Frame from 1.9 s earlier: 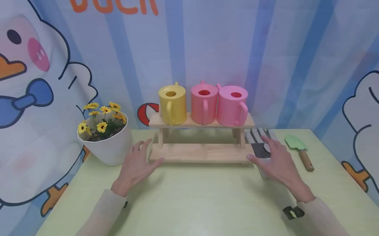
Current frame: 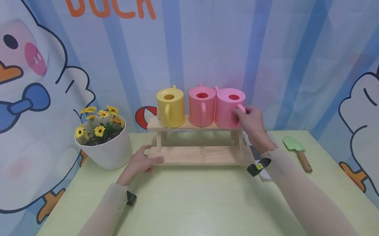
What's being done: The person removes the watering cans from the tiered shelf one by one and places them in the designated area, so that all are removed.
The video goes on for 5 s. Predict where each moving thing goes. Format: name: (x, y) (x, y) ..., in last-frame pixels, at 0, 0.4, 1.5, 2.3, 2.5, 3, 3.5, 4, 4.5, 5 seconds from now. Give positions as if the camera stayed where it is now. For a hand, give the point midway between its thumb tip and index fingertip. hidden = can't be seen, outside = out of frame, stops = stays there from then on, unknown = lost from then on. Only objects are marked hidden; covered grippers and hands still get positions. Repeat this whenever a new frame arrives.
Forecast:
light pink watering can: (230, 108) (229, 108) (234, 112) (242, 126) (243, 133) (245, 154) (247, 170) (248, 177) stops
right hand: (231, 110) (229, 111) (239, 117) (250, 134) (253, 141) (255, 161) (254, 177) (254, 185) (252, 187) (248, 188)

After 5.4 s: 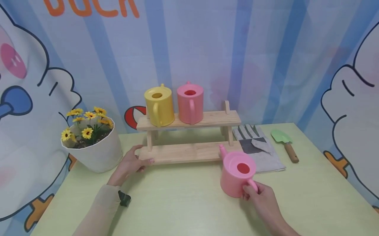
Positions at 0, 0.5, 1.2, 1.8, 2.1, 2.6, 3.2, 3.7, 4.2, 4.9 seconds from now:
right hand: (237, 181) (236, 181) (248, 172) (237, 143) (216, 129) (197, 112) (187, 110) (184, 112) (184, 110) (190, 110)

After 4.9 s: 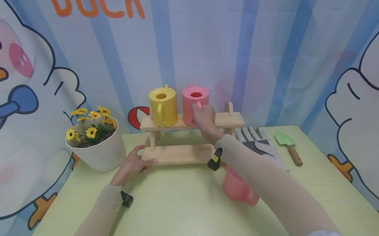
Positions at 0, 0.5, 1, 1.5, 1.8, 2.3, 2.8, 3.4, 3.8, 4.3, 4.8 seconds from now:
coral pink watering can: (195, 106) (196, 107) (199, 113) (201, 126) (203, 136) (204, 155) (206, 168) (206, 176) stops
right hand: (193, 111) (195, 113) (198, 121) (201, 137) (202, 149) (203, 168) (204, 179) (203, 188) (204, 191) (204, 192) (204, 189)

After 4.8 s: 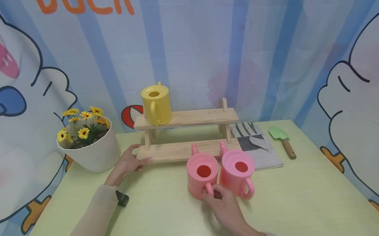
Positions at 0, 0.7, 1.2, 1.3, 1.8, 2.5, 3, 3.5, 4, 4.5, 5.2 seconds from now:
right hand: (200, 186) (212, 178) (210, 149) (208, 142) (179, 120) (160, 114) (152, 115) (150, 117) (150, 116) (149, 113) (158, 109)

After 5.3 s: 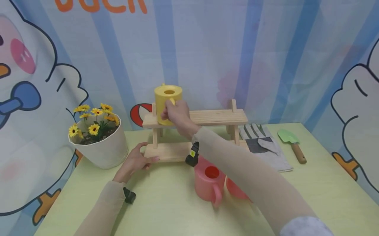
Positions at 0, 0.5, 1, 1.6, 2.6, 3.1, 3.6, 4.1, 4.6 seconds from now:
yellow watering can: (168, 105) (170, 107) (170, 111) (173, 118) (173, 137) (172, 148) (171, 158) (170, 168) (171, 173)
right hand: (168, 109) (169, 113) (171, 118) (173, 127) (174, 149) (173, 160) (172, 170) (170, 180) (169, 185)

